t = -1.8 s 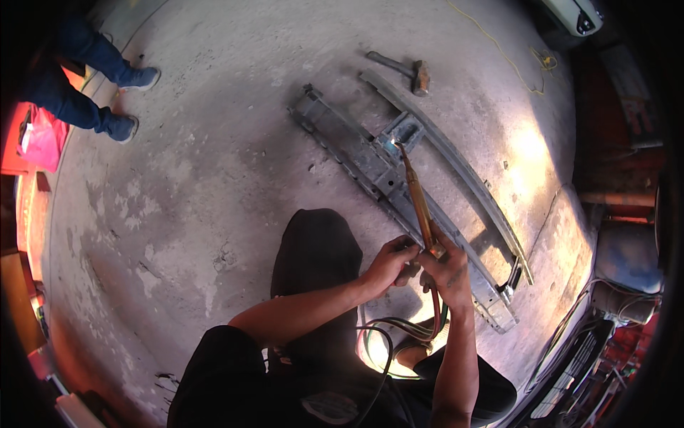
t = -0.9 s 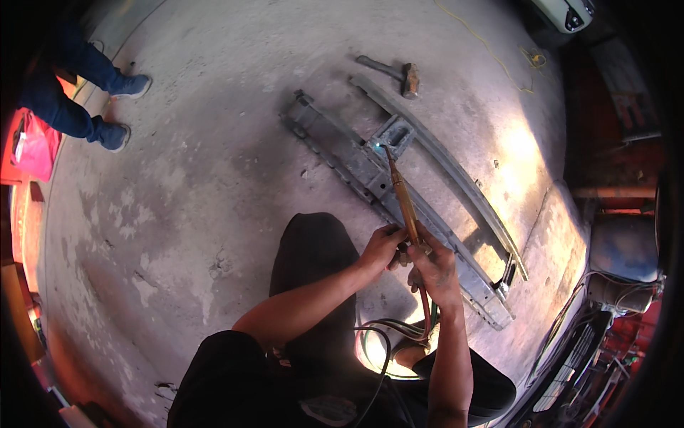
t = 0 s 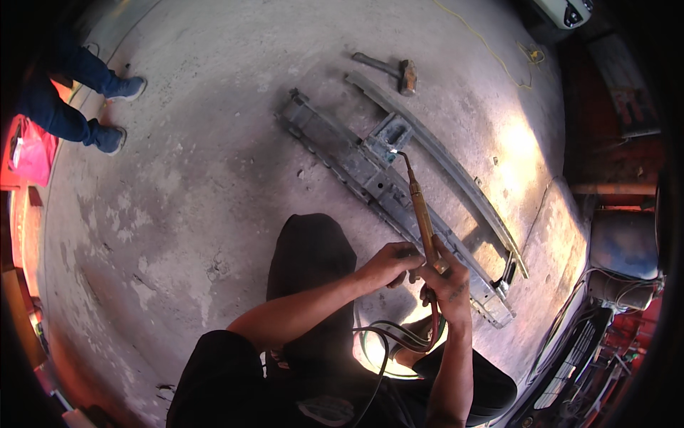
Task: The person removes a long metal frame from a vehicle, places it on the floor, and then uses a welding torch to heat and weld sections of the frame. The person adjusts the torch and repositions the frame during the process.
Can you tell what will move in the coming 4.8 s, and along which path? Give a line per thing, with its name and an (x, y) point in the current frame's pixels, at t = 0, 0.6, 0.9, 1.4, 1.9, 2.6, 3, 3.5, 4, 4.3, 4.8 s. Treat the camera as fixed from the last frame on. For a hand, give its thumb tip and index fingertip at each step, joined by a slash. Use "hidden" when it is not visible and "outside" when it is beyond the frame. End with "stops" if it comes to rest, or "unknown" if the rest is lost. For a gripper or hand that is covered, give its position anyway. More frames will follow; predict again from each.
brass welding torch: (421, 214) (417, 215) (414, 213) (418, 216) (408, 209) (433, 237) (457, 260) (451, 264) (440, 255) (444, 254) (440, 250)
red lighter: hidden hidden hidden hidden hidden (387, 229) (403, 193) (408, 204) (395, 189) (402, 196) (394, 189)
left hand: (420, 259)/(417, 268) (419, 257)/(414, 266) (417, 253)/(412, 263) (422, 261)/(415, 270) (402, 223)/(408, 233) (392, 213)/(393, 206) (403, 180)/(407, 180) (411, 183)/(416, 202) (390, 170)/(404, 189) (400, 178)/(409, 197) (384, 167)/(402, 185)
right hand: (423, 270)/(433, 239) (426, 260)/(430, 240) (424, 256)/(427, 236) (427, 263)/(430, 242) (418, 254)/(421, 233) (446, 288)/(447, 263) (482, 333)/(473, 302) (478, 333)/(464, 304) (468, 325)/(458, 296) (469, 323)/(458, 295) (467, 319)/(457, 290)

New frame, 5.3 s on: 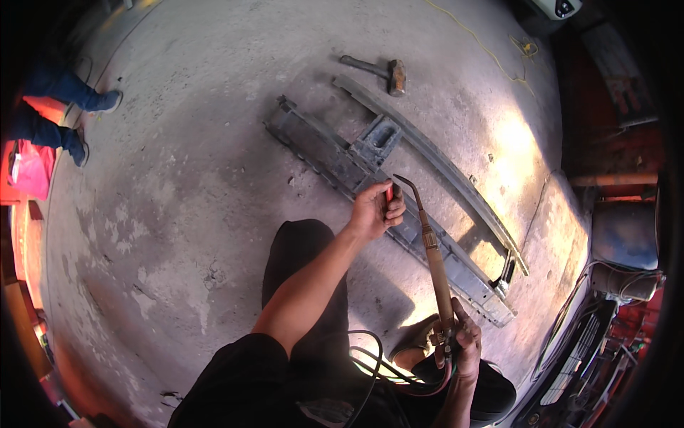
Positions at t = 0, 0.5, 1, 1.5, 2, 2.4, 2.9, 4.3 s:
brass welding torch: (435, 261) (432, 264) (436, 261) (439, 265) (422, 240) (410, 233) (395, 220) (395, 218)
red lighter: (389, 195) (386, 192) (389, 194) (398, 205) (405, 232) (396, 229) hidden hidden
left hand: (386, 178)/(398, 198) (382, 174)/(396, 192) (383, 174)/(403, 195) (398, 187)/(405, 205) (417, 210)/(413, 221) (407, 205)/(404, 217) (392, 193)/(393, 204) (391, 193)/(396, 202)
right hand: (465, 330)/(452, 300) (466, 334)/(451, 304) (443, 342)/(453, 299) (442, 346)/(454, 302) (435, 284)/(433, 264) (418, 268)/(420, 248) (394, 269)/(404, 239) (402, 257)/(405, 239)

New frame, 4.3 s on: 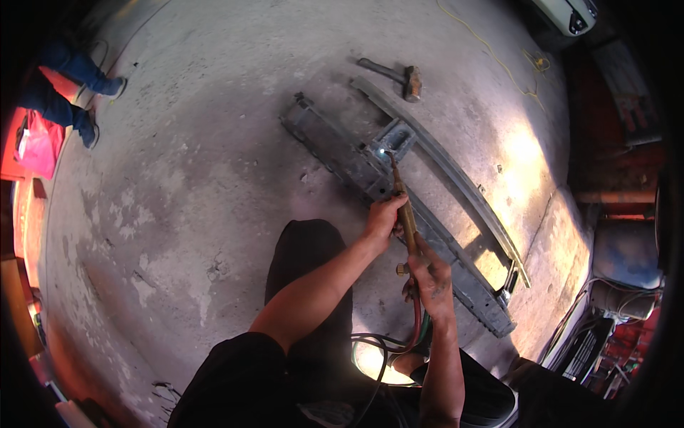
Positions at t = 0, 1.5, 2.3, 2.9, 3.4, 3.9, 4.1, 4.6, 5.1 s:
brass welding torch: (407, 219) (399, 218) (410, 225) (407, 224) (411, 227) (415, 231) (412, 229) (403, 219) (415, 230)
left hand: (404, 195)/(408, 204) (394, 189)/(397, 197) (409, 202)/(411, 214) (407, 199)/(407, 212) (410, 204)/(413, 215) (414, 209)/(417, 219) (412, 205)/(412, 217) (403, 195)/(402, 208) (415, 209)/(416, 220)
right hand: (414, 257)/(416, 240) (396, 269)/(409, 236) (404, 278)/(417, 249) (403, 276)/(416, 243) (405, 279)/(419, 248) (408, 283)/(421, 253) (407, 281)/(420, 250) (400, 270)/(413, 237) (408, 283)/(422, 252)

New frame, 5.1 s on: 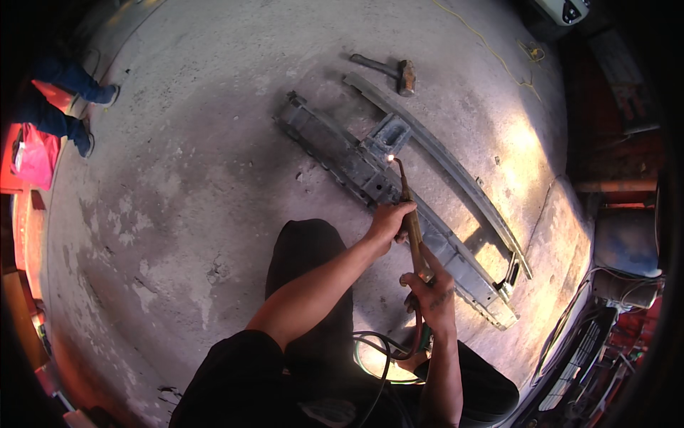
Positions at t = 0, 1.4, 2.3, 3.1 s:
brass welding torch: (413, 226) (395, 206) (393, 206) (402, 214)
left hand: (412, 204)/(414, 215) (395, 184)/(396, 195) (391, 182)/(396, 194) (401, 189)/(402, 201)
right hand: (407, 280)/(420, 248) (400, 248)/(407, 228) (400, 248)/(405, 227) (407, 255)/(413, 234)

